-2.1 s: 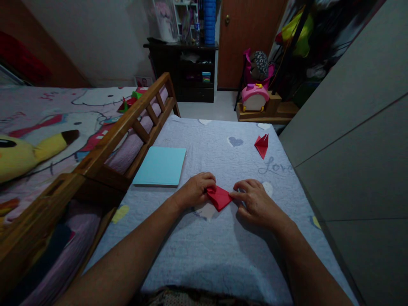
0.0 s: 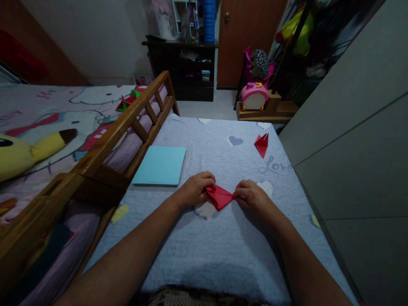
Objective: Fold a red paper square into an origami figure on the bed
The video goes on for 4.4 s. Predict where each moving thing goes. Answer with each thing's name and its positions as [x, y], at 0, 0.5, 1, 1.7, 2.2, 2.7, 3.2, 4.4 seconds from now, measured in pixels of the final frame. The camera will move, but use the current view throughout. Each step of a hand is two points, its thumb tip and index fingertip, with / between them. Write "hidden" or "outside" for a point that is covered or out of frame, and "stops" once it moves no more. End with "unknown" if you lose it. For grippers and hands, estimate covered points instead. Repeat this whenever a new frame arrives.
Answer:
red origami paper: [219, 197] [219, 197] [218, 197] [219, 198] [219, 197] [223, 190] stops
left hand: [209, 192]/[216, 193] [210, 193]/[216, 193] [211, 192]/[215, 192] [210, 192]/[215, 192] [210, 193]/[216, 193] [209, 190]/[214, 190] [217, 189]/[215, 186] [219, 195]/[220, 191]
right hand: [235, 197]/[232, 201] [237, 192]/[226, 189] [232, 199]/[219, 189] [243, 204]/[227, 195] [239, 197]/[230, 193] [227, 202]/[225, 183] [228, 188]/[227, 190] [228, 186]/[231, 180]

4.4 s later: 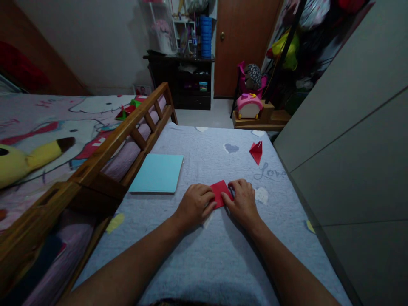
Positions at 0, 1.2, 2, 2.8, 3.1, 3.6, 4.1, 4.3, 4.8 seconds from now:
red origami paper: [221, 194] [219, 193] [213, 187] [212, 186] [216, 190] [219, 191] [216, 188] stops
left hand: [216, 201]/[217, 198] [207, 199]/[211, 199] [213, 191]/[217, 187] [211, 191]/[214, 190] [210, 195]/[215, 188] [210, 197]/[215, 194] [211, 199]/[218, 194] [213, 198]/[218, 196] [209, 198]/[216, 195]
right hand: [224, 193]/[227, 187] [228, 198]/[230, 176] [225, 190]/[227, 187] [227, 194]/[226, 197] [228, 188]/[230, 185] [224, 191]/[227, 186] [225, 193]/[224, 191] stops

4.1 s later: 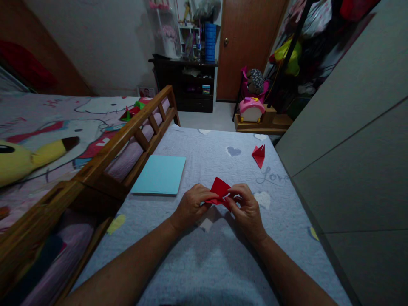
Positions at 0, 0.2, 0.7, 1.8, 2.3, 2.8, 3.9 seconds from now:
red origami paper: [219, 191] [218, 191] [217, 194] [215, 197] [214, 202] [214, 199] [212, 203]
right hand: [228, 197]/[226, 194] [227, 198]/[227, 192] [230, 195]/[226, 193] [226, 203]/[222, 200] [223, 202]/[217, 199] [224, 202]/[221, 198] [221, 206]/[215, 200]

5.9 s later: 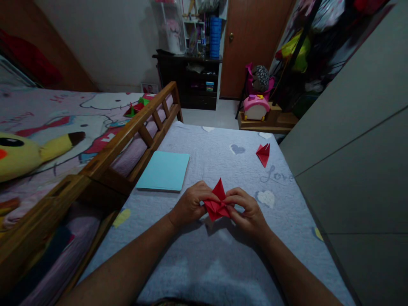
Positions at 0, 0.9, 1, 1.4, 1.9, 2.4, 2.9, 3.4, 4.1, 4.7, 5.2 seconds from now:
red origami paper: [217, 202] [223, 209] [224, 210] [225, 211] [226, 213] [225, 214] [226, 211] [225, 207] [224, 194] stops
left hand: [220, 205]/[222, 204] [223, 213]/[226, 215] [223, 213]/[226, 215] [224, 216]/[227, 218] [224, 217]/[227, 219] [224, 216]/[228, 219] [226, 214]/[230, 216] [224, 208]/[228, 209] [225, 194]/[227, 194] [224, 195]/[227, 195] [221, 193]/[222, 195]
right hand: [229, 207]/[222, 205] [224, 196]/[227, 204] [225, 196]/[228, 204] [228, 196]/[230, 201] [230, 192]/[232, 199] [230, 192]/[229, 195] [231, 190]/[232, 196] [230, 183]/[231, 189] [228, 188]/[229, 189] [227, 191]/[229, 196] [225, 191]/[228, 195]

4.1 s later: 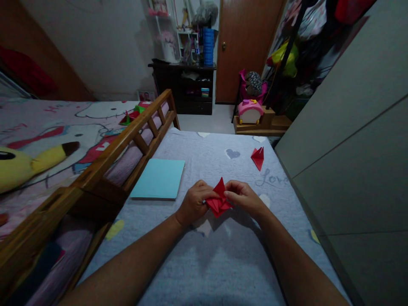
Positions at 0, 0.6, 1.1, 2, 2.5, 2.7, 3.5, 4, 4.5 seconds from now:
red origami paper: [219, 200] [218, 199] [217, 200] [217, 201] [220, 204] [221, 205] [221, 204] [222, 204] [224, 207]
left hand: [220, 200]/[222, 199] [218, 201]/[222, 200] [216, 199]/[217, 200] [219, 203]/[222, 204] [221, 204]/[224, 207] [222, 206]/[225, 208] [223, 208]/[224, 209] [222, 208]/[224, 210] [224, 211]/[226, 212]

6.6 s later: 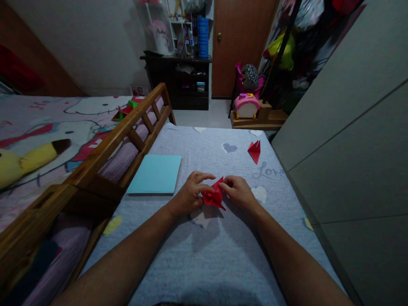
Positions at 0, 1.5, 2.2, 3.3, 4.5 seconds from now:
red origami paper: [214, 195] [212, 193] [217, 199] [206, 184] [209, 181]
left hand: [210, 197]/[217, 196] [211, 201]/[216, 200] [215, 206]/[218, 207] [206, 186]/[209, 185] [213, 190]/[207, 175]
right hand: [220, 184]/[223, 191] [215, 193]/[218, 196] [223, 180]/[227, 185] [217, 185]/[219, 187] [210, 195]/[211, 186]

